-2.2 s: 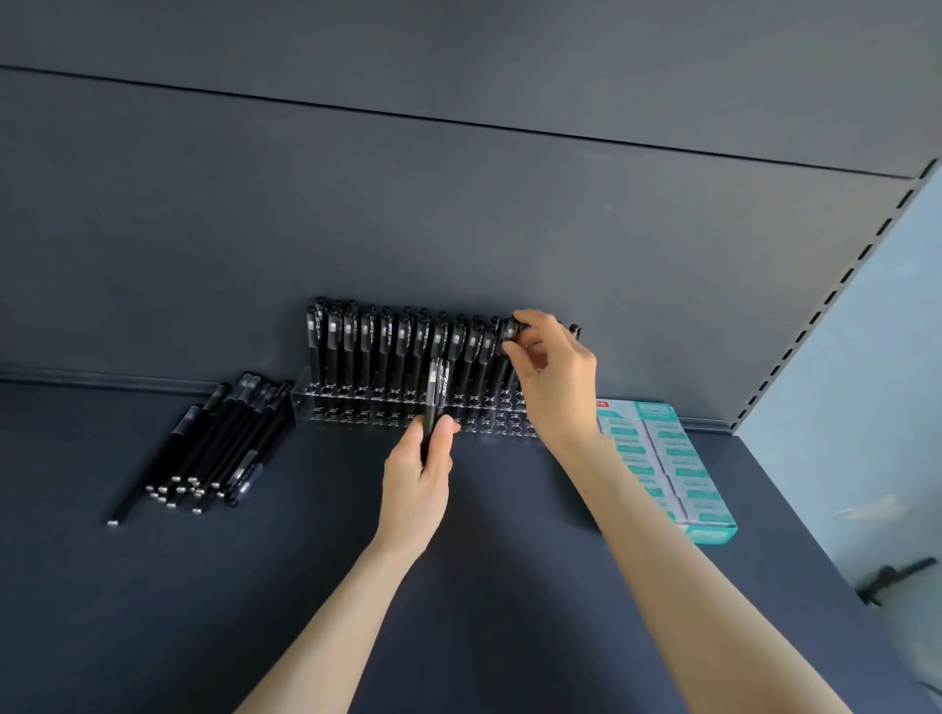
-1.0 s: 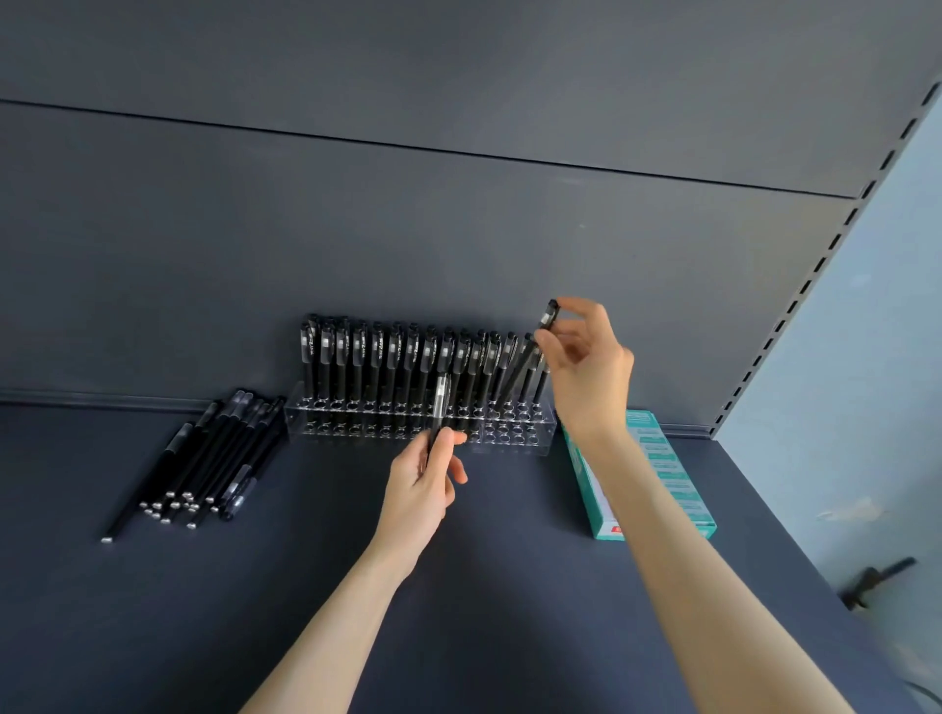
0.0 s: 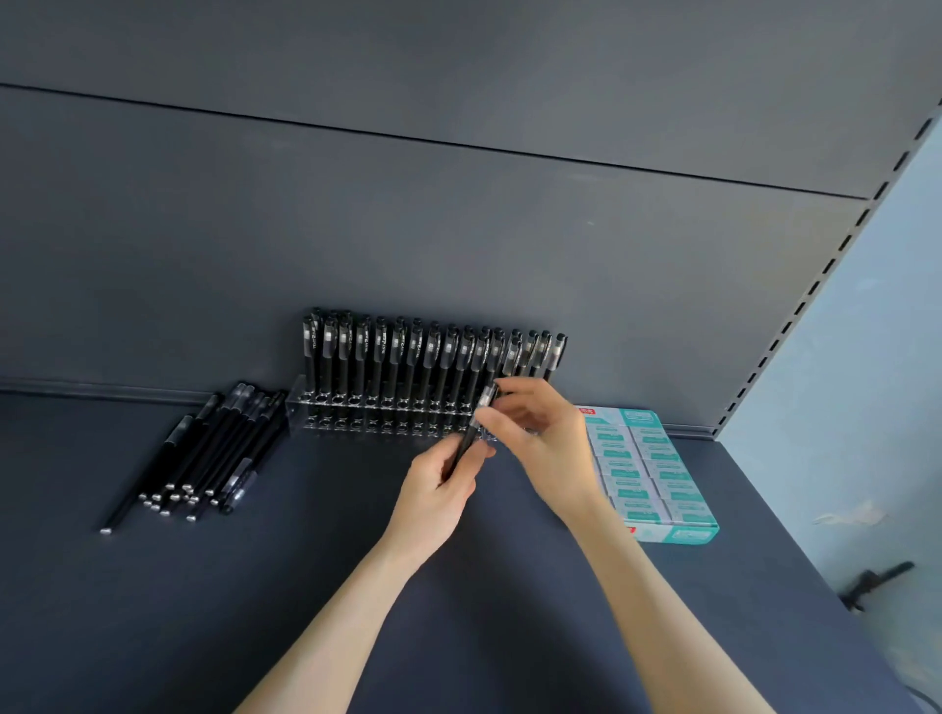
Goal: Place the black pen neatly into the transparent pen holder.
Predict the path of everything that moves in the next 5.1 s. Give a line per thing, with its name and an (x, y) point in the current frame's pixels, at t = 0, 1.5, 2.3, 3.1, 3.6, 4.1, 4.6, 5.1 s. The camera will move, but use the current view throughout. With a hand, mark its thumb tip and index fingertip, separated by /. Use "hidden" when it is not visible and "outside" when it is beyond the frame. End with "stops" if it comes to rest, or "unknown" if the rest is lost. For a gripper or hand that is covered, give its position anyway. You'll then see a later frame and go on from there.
black pen: (471, 430) (520, 382) hidden hidden hidden hidden hidden hidden
black pen: hidden hidden hidden hidden (244, 457) (309, 416) (541, 432) (565, 357)
black pen: hidden hidden hidden hidden (167, 447) (216, 398) (458, 435) (477, 407)
black pen: (146, 473) (146, 473) hidden (128, 476) (114, 486) (156, 468) (435, 517) (465, 454)
left hand: (481, 437)/(490, 456) (373, 402)/(289, 381) (196, 438)/(178, 427) (193, 438)/(179, 425) (180, 432)/(177, 448) (220, 403)/(208, 419) (482, 454)/(479, 463) (485, 418)/(484, 449)
right hand: (481, 407)/(492, 384) (535, 353)/(537, 335) (355, 420)/(350, 421) (235, 436)/(275, 423) (239, 433)/(251, 441) (330, 428)/(317, 415) (564, 418)/(581, 404) (585, 342)/(600, 304)

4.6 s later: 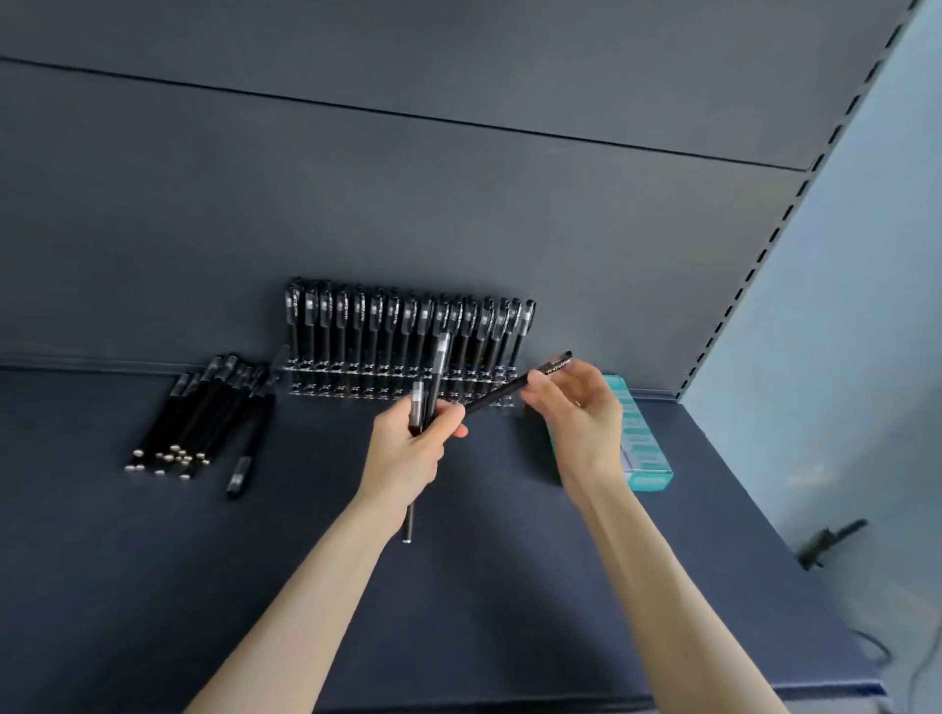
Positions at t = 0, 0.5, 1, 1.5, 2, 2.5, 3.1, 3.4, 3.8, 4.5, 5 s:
black pen: (511, 387) (534, 319) (509, 344) hidden hidden hidden hidden hidden hidden hidden hidden
black pen: (434, 392) (452, 367) (456, 371) (480, 384) (495, 385) (544, 318) (520, 346) (521, 352) hidden hidden hidden
black pen: (412, 461) (437, 411) (440, 405) (457, 409) (453, 408) (445, 401) (449, 398) (453, 394) (437, 384) (291, 322) (288, 328)
left hand: (457, 408)/(454, 417) (460, 377)/(459, 405) (458, 383)/(456, 404) (487, 399)/(484, 416) (492, 410)/(478, 410) (466, 390)/(467, 409) (464, 386)/(461, 410) (467, 388)/(472, 402) (439, 396)/(454, 383) (250, 379)/(244, 346) (274, 370)/(282, 348)
right hand: (532, 374)/(547, 360) (551, 306)/(564, 269) (521, 328)/(521, 296) (497, 347)/(505, 336) (512, 359)/(523, 325) (559, 303)/(570, 269) (532, 328)/(537, 300) (531, 335)/(538, 307) (451, 349)/(464, 333) (301, 296)/(305, 265) (289, 301)/(296, 273)

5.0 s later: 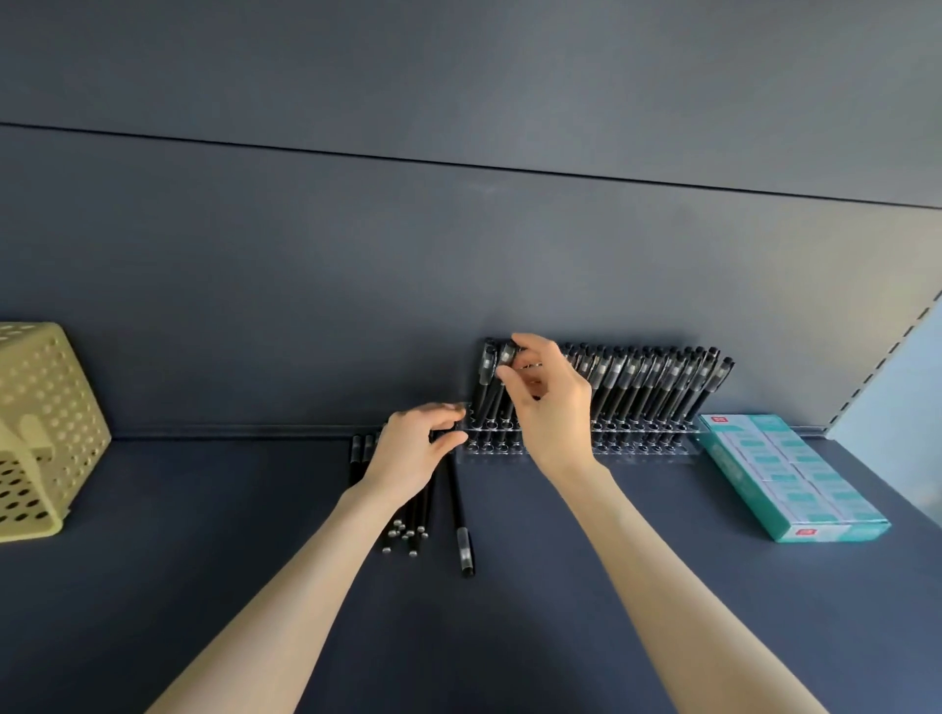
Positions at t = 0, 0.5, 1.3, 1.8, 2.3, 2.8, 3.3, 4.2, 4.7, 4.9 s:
black pen: (459, 515) (459, 515) (459, 515) (459, 515) (437, 524) (479, 466) (506, 482) (532, 375) (502, 398) (503, 403)
black pen: hidden hidden hidden hidden (376, 470) (406, 429) (420, 413) (470, 452) (465, 440) (470, 441)
black pen: hidden hidden hidden hidden (355, 491) (384, 484) (404, 469) (467, 507) stops
left hand: (465, 433)/(463, 407) (466, 432)/(463, 408) (419, 444)/(414, 427) (392, 466)/(346, 458) (374, 464)/(360, 477) (397, 440)/(406, 444) (462, 426)/(441, 447) (484, 455)/(477, 485) (474, 444)/(475, 475) (483, 446)/(481, 478)
right hand: (503, 366)/(510, 338) (491, 370)/(494, 346) (483, 407)/(481, 400) (443, 472)/(457, 460) (428, 480)/(445, 464) (490, 430)/(502, 403) (509, 493)/(513, 465) (536, 358)/(552, 315) (507, 379)/(507, 342) (512, 383)/(509, 357)

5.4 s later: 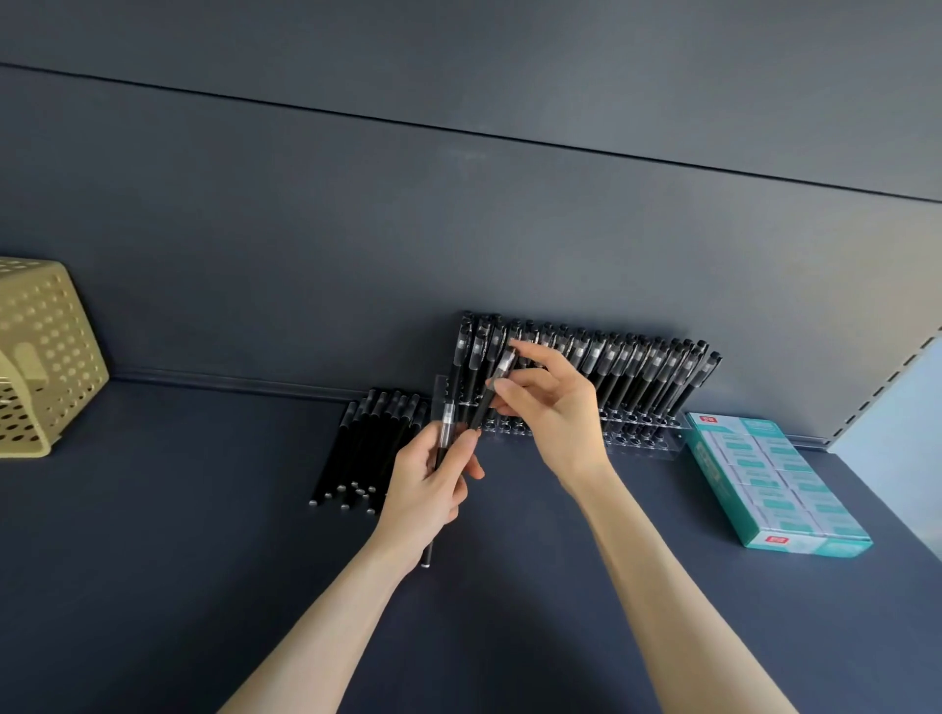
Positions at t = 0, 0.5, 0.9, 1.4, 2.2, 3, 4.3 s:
black pen: (487, 399) (507, 354) (491, 374) (489, 379) (489, 379) (489, 379) hidden
black pen: (437, 478) (435, 477) (447, 453) (487, 425) (527, 349) (507, 380) hidden
left hand: (473, 432)/(475, 446) (451, 430)/(471, 441) (456, 427)/(476, 430) (484, 450)/(502, 434) (466, 399)/(439, 374) (452, 399)/(434, 381) (321, 415)/(302, 428)
right hand: (499, 378)/(505, 344) (515, 327)/(527, 297) (496, 360)/(499, 333) (494, 385)/(499, 366) (540, 324)/(551, 292) (519, 363)/(524, 336) (355, 418)/(376, 418)

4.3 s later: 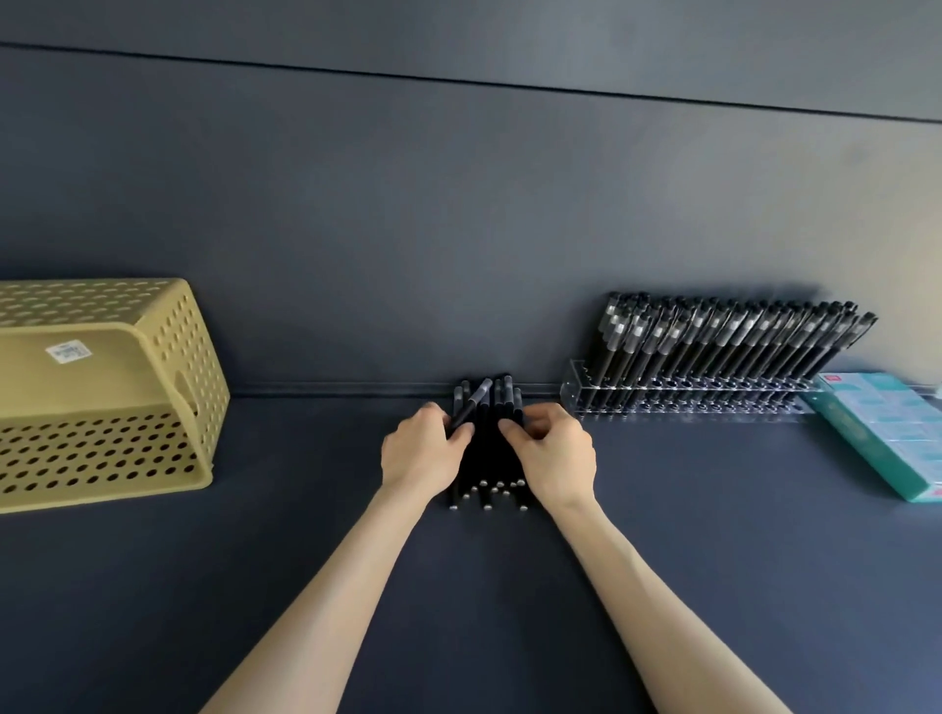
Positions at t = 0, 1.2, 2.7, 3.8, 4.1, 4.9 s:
black pen: (520, 446) (674, 396) (688, 366) stops
black pen: (458, 421) (614, 417) (634, 395) (736, 338) (713, 340) (682, 365)
black pen: hidden (642, 439) (662, 406) (660, 404) (651, 403) (667, 395)
left hand: (470, 414)/(448, 428) (667, 432)/(662, 467) (683, 408)/(658, 430) (681, 408)/(678, 431) (674, 406)/(653, 433) (677, 408)/(677, 418)
right hand: (504, 413)/(518, 410) (675, 404)/(689, 355) (715, 347)/(722, 325) (774, 313)/(805, 272) (752, 315)/(760, 279) (714, 341)/(710, 311)

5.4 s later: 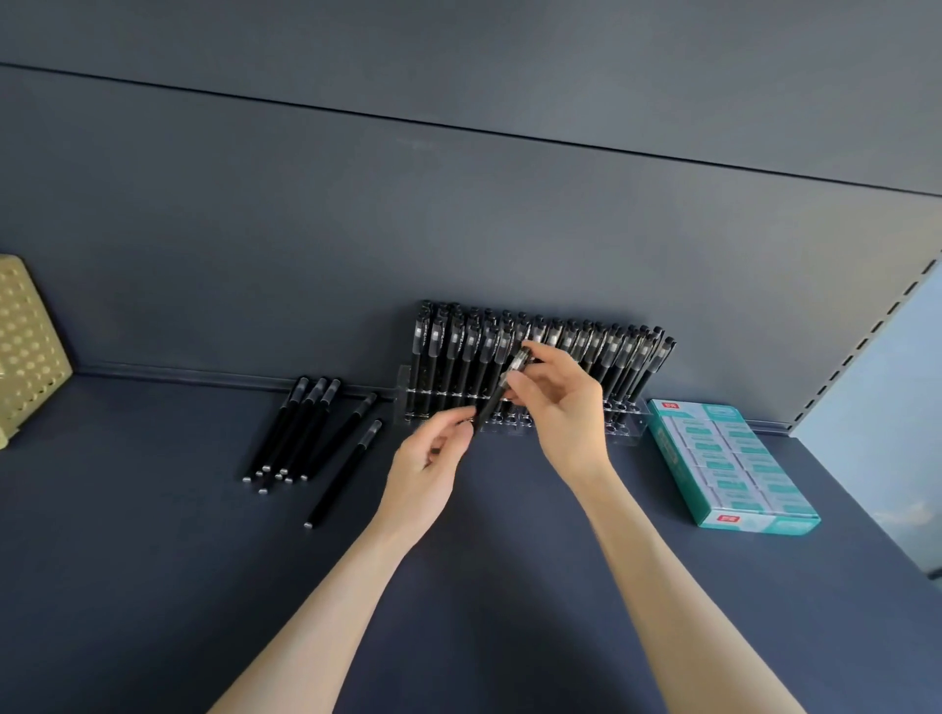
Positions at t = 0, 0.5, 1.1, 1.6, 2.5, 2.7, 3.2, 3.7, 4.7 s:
black pen: (499, 392) (534, 350) (514, 372) hidden hidden hidden hidden hidden hidden
black pen: (344, 473) (344, 473) (344, 473) (344, 473) (344, 473) (348, 466) (348, 462) (345, 460) (550, 412)
black pen: hidden hidden hidden hidden hidden hidden (285, 413) (266, 412) (498, 412)
left hand: (466, 423)/(478, 408) (450, 395)/(395, 361) (448, 389)/(399, 364) (366, 406)/(351, 388) (291, 418)/(276, 404) (285, 417)/(274, 411) (283, 410)/(274, 412) (276, 415)/(243, 424) (509, 423)/(518, 449)
right hand: (511, 372)/(518, 341) (550, 319)/(561, 295) (523, 349)/(525, 324) (473, 380)/(472, 369) (320, 415)/(351, 400) (319, 411)/(340, 411) (330, 407)/(334, 412) (322, 410)/(329, 414) (567, 372)/(582, 337)

